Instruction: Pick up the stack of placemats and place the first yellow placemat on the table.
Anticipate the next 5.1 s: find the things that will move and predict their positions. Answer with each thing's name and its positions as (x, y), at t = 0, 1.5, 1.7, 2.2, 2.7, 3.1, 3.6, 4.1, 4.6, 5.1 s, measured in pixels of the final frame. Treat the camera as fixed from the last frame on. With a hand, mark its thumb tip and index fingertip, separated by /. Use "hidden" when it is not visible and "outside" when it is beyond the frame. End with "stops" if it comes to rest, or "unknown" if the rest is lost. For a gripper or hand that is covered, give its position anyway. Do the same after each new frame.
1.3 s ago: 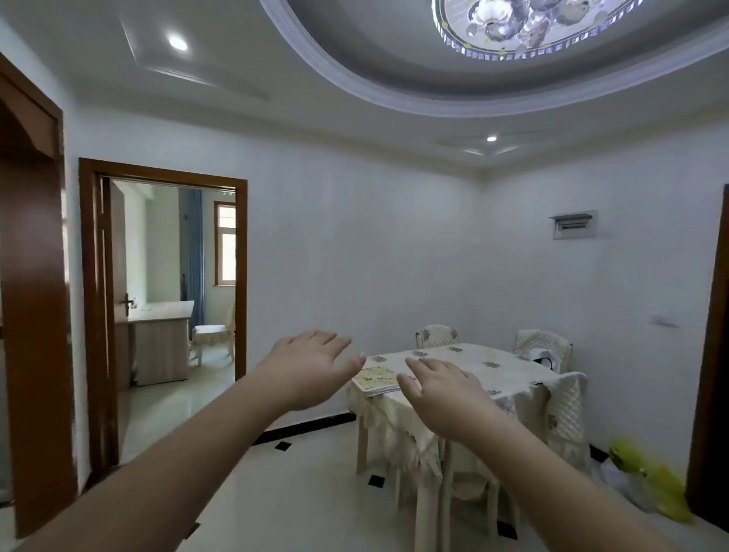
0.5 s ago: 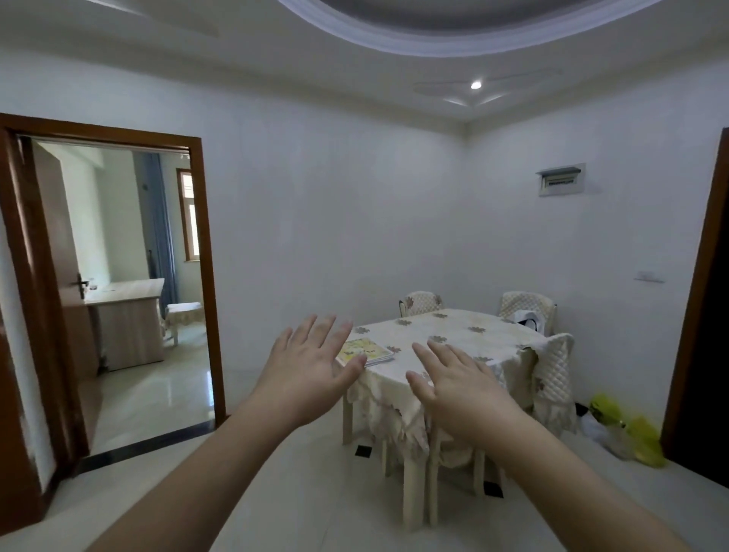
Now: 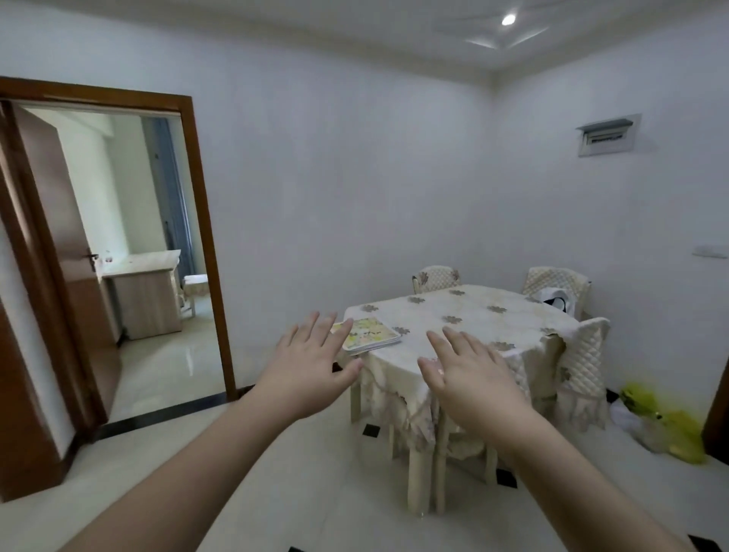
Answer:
left hand: (360, 355)/(349, 312) (348, 287)/(342, 277) (343, 289)/(337, 279) (309, 289)/(304, 277) (325, 287)/(326, 287) (350, 301)/(352, 298) (355, 324)/(360, 318) (348, 335)/(360, 326) (351, 327)/(360, 322) (352, 313)/(357, 309)
right hand: (423, 353)/(429, 322) (365, 288)/(369, 275) (356, 292)/(361, 282) (316, 290)/(321, 282) (332, 291)/(339, 283) (356, 304)/(364, 298) (362, 332)/(372, 329) (360, 334)/(377, 334) (362, 337)/(379, 336) (369, 330)/(383, 332)

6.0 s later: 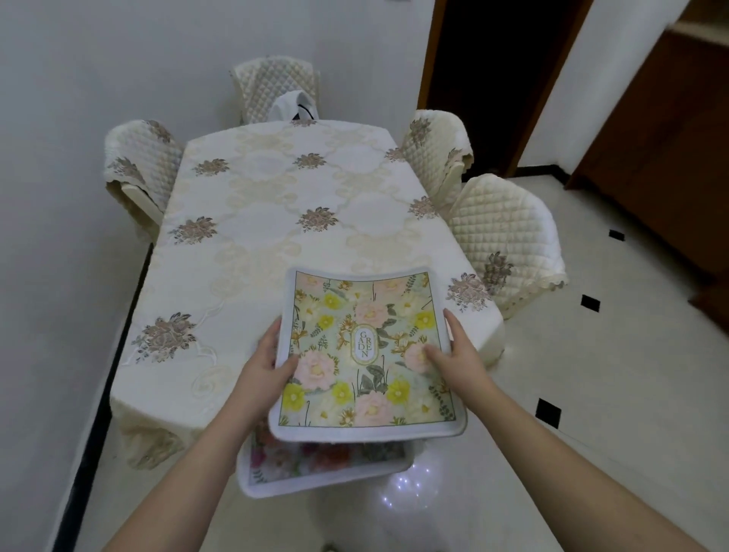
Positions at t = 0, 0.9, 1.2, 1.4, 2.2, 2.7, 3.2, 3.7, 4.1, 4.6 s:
yellow floral placemat: (363, 344) (640, 340) (662, 316) (653, 286) (641, 225) (645, 198) (559, 171) (482, 172) (450, 187) (448, 204)
left hand: (297, 353)/(285, 313) (560, 330)/(554, 284) (584, 297)/(595, 256) (579, 269)/(592, 231) (584, 217)/(586, 186) (601, 195)/(592, 170) (523, 179)/(515, 154) (455, 193)/(435, 178) (439, 214)/(427, 193) (461, 235)/(442, 226)
right hand: (425, 343)/(444, 309) outside outside (723, 317)/outside (701, 244)/(713, 220) (695, 209)/(702, 186) (599, 170)/(598, 150) (510, 158)/(508, 133) (467, 167)/(453, 151) (453, 176)/(433, 165)

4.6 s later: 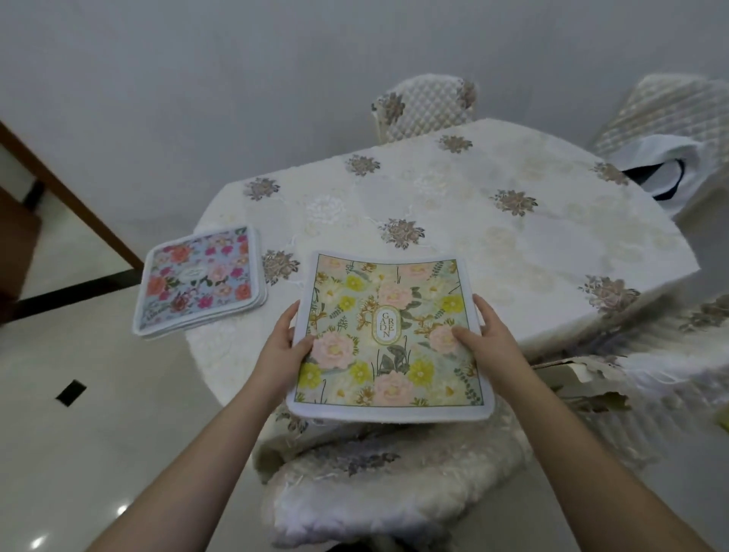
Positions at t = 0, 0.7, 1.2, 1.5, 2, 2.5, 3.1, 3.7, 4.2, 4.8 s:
yellow floral placemat: (386, 324) (333, 326) (349, 321) stops
left hand: (311, 334)/(300, 298) (277, 352)/(262, 328) (300, 351)/(282, 329) (297, 351)/(292, 327) (314, 313)/(310, 294) (327, 294)/(321, 275) (328, 300)/(317, 279) (302, 314)/(289, 297) (341, 338)/(332, 316) (339, 357)/(328, 329)
right hand: (453, 325)/(469, 293) (388, 311)/(397, 297) (400, 300)/(403, 290) (402, 306)/(404, 300) (356, 287)/(355, 276) (332, 290)/(330, 271) (352, 288)/(354, 267) (392, 283)/(396, 265) (349, 333)/(348, 311) (371, 339)/(373, 314)

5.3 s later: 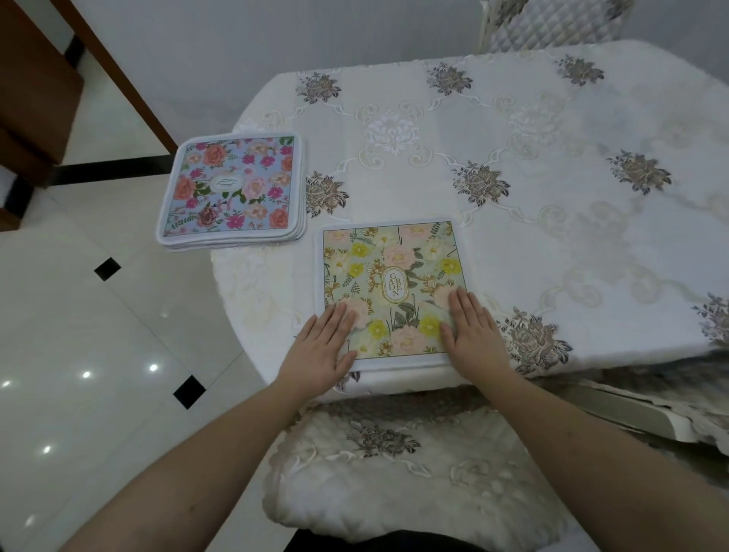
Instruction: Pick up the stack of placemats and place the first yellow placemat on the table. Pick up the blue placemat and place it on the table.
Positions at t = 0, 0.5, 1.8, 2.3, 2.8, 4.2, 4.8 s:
left hand: (354, 349)/(349, 311) (350, 357)/(348, 321) (288, 458)/(266, 386) outside outside outside outside
right hand: (444, 322)/(455, 291) (403, 349)/(431, 321) (352, 423)/(355, 367) outside/(91, 486) outside outside outside

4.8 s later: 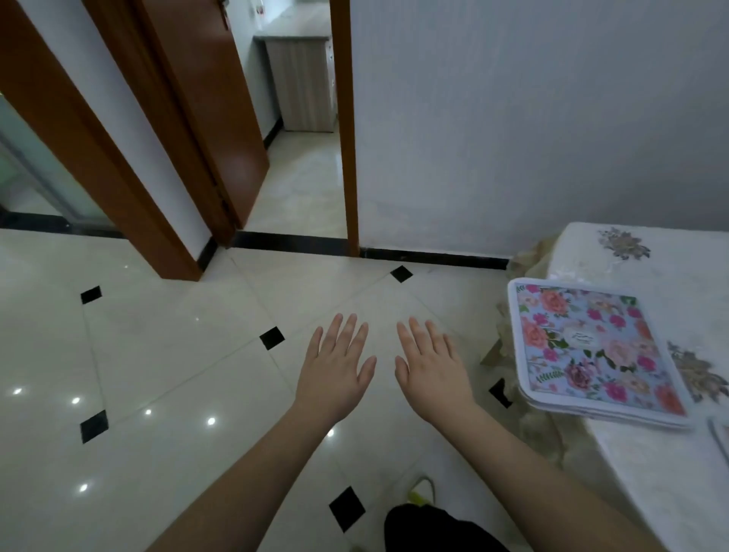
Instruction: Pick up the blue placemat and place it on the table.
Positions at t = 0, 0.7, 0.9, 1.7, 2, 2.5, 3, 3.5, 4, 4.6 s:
blue floral placemat: (582, 338) (582, 338) (582, 338) (582, 338) (582, 338) (582, 338) (582, 338) (582, 338) (587, 322) (587, 316)
left hand: (373, 354)/(364, 318) (480, 263)/(478, 240) (501, 265)/(506, 244) (546, 288)/(567, 286) (566, 313)/(588, 314) (574, 320)/(602, 301) (568, 304)/(594, 302) (564, 305)/(594, 303) (576, 288)/(610, 279) (583, 268)/(609, 258)
right hand: (399, 352)/(403, 317) (505, 284)/(514, 264) (530, 288)/(537, 282) (556, 307)/(587, 311) (575, 341)/(612, 351) (589, 371)/(630, 389) (587, 376)/(628, 392) (587, 378)/(630, 399) (615, 372)/(648, 395) (613, 371)/(660, 391)

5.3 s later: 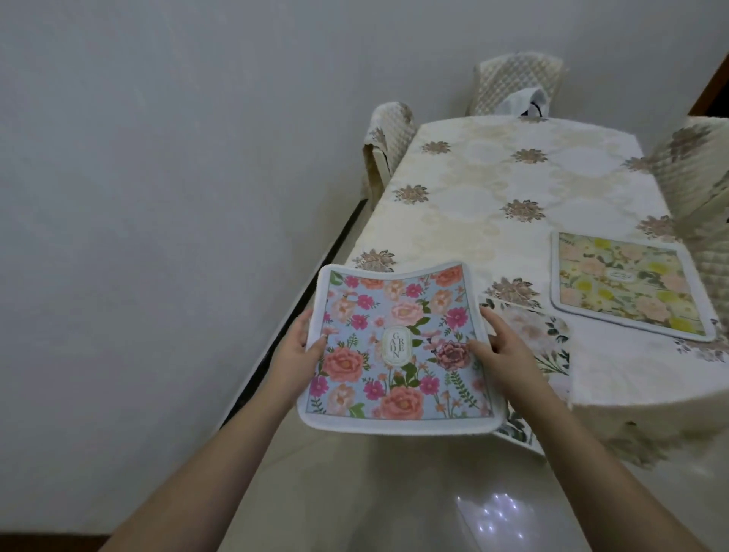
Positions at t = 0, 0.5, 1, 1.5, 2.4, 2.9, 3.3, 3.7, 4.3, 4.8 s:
blue floral placemat: (396, 346) (237, 332) (212, 277) (261, 200) (278, 149) (321, 135) (364, 124) (405, 120) (424, 160) (415, 221)
left hand: (327, 334)/(316, 307) (180, 324)/(173, 299) (156, 272)/(148, 247) (208, 197)/(202, 179) (247, 139)/(249, 123) (296, 124)/(301, 109) (341, 110)/(348, 93) (391, 103)/(401, 88) (435, 141)/(448, 126) (429, 193)/(446, 191)
right hand: (466, 339)/(471, 306) (294, 316)/(298, 288) (272, 267)/(284, 242) (312, 195)/(320, 177) (316, 153)/(332, 139) (353, 144)/(371, 135) (395, 140)/(411, 131) (427, 145)/(442, 133) (418, 183)/(437, 183) (403, 248)/(414, 259)

